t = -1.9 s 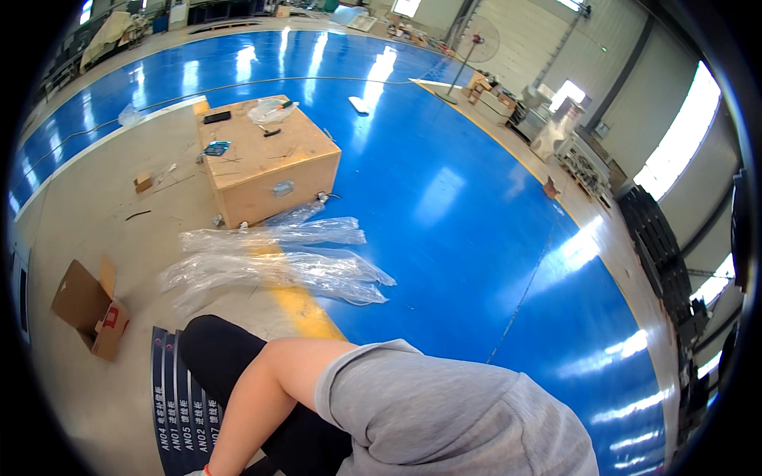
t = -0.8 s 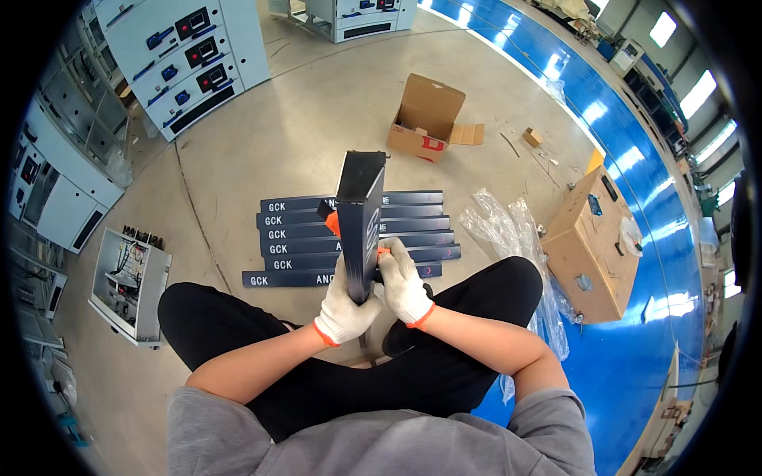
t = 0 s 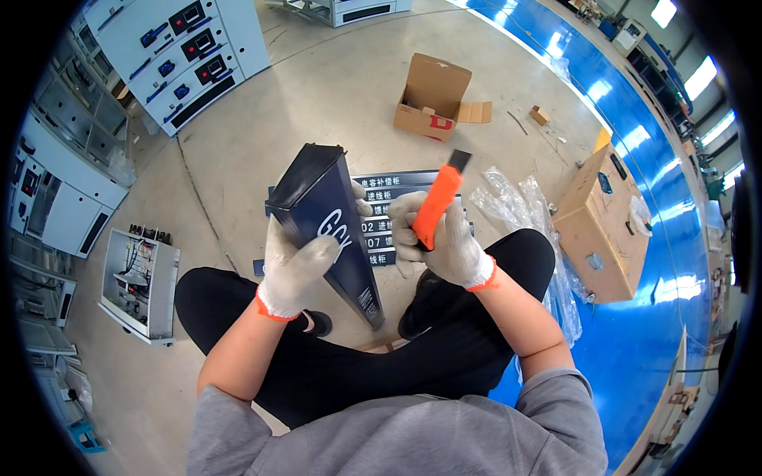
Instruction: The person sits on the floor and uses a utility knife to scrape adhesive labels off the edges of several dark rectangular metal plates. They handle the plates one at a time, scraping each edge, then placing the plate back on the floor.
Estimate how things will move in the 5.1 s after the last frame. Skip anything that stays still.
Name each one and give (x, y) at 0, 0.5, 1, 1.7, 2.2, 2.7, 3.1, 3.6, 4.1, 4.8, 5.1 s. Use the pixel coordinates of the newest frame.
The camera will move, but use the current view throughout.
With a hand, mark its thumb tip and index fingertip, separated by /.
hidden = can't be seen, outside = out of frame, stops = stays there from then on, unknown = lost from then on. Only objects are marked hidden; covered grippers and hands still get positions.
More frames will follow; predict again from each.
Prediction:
long dark blue metal label plate: (337, 244) (329, 232) (336, 204) (330, 220) (344, 222) (354, 217) (328, 206) (322, 193) (313, 196) (324, 202) (325, 219)
orange utility knife: (439, 200) (459, 112) (388, 189) (358, 188) (378, 186) (393, 158) (377, 195) (373, 192) (371, 195) (367, 187) (374, 197)
left hand: (336, 241)/(339, 170) (333, 217)/(306, 144) (349, 228)/(318, 154) (333, 244)/(299, 172) (348, 249)/(296, 160) (349, 246)/(312, 136) (310, 216)/(306, 143) (329, 200)/(293, 152) (344, 206)/(307, 161) (362, 225)/(291, 151) (360, 240)/(294, 170)
right hand: (442, 206)/(399, 214) (469, 140)/(430, 106) (375, 208)/(357, 147) (357, 210)/(323, 152) (385, 205)/(339, 161) (397, 185)/(364, 143) (381, 212)/(353, 150) (372, 217)/(356, 139) (376, 215)/(356, 143) (374, 204)/(341, 156) (373, 211)/(343, 168)

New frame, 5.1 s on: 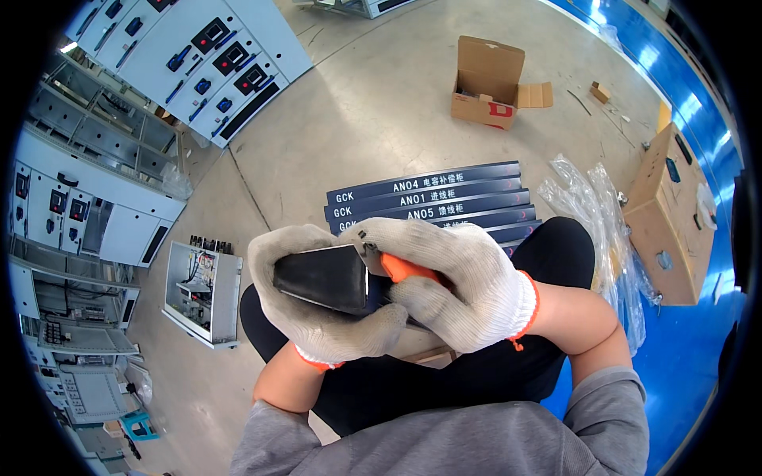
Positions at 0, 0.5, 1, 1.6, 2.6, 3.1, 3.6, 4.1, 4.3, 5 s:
long dark blue metal label plate: (351, 288) (363, 283) (356, 279) (385, 282) (371, 263) (350, 267) (346, 271) (364, 270) (364, 263) (274, 252)
orange utility knife: (402, 269) (412, 245) (414, 275) (513, 246) (453, 249) (402, 262) (394, 258) (406, 233) (418, 222) (485, 182)
left hand: (396, 303)/(308, 236) (387, 296)/(322, 201) (370, 291)/(340, 211) (404, 283)/(367, 211) (372, 273)/(312, 190) (373, 281)/(304, 199) (395, 279)/(308, 211) (414, 281)/(325, 213) (411, 275)/(340, 208) (185, 216)/(168, 201)
right hand: (402, 288)/(362, 233) (426, 282)/(369, 233) (436, 286)/(373, 229) (425, 272)/(416, 239) (422, 277)/(398, 234) (412, 294)/(366, 205) (388, 285)/(360, 208) (403, 253)/(370, 191) (400, 243)/(375, 178) (464, 141)/(485, 181)

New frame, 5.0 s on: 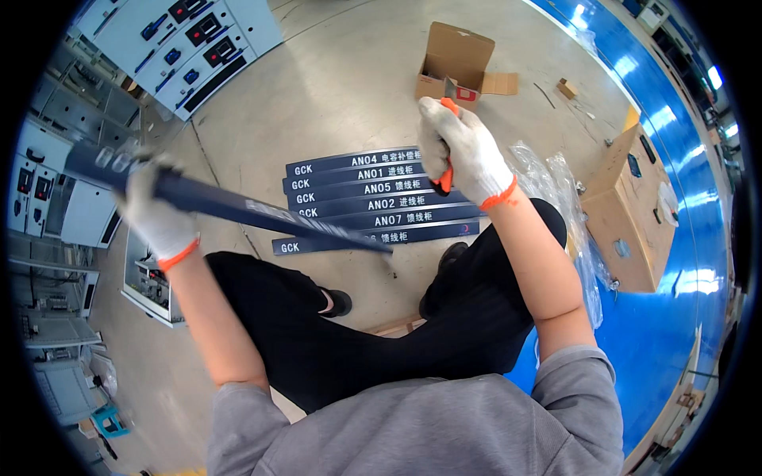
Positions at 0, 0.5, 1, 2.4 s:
long dark blue metal label plate: (238, 208) (276, 160) (275, 119) (424, 248)
orange utility knife: (446, 143) (516, 177) (498, 121) (624, 229)
left hand: (154, 169)/(138, 155) (112, 257)/(120, 247) (114, 253)/(119, 227) (410, 298)/(384, 248)
right hand: (428, 105)/(446, 141) (502, 101)/(489, 123) (525, 61)/(495, 78) (603, 287)/(581, 157)

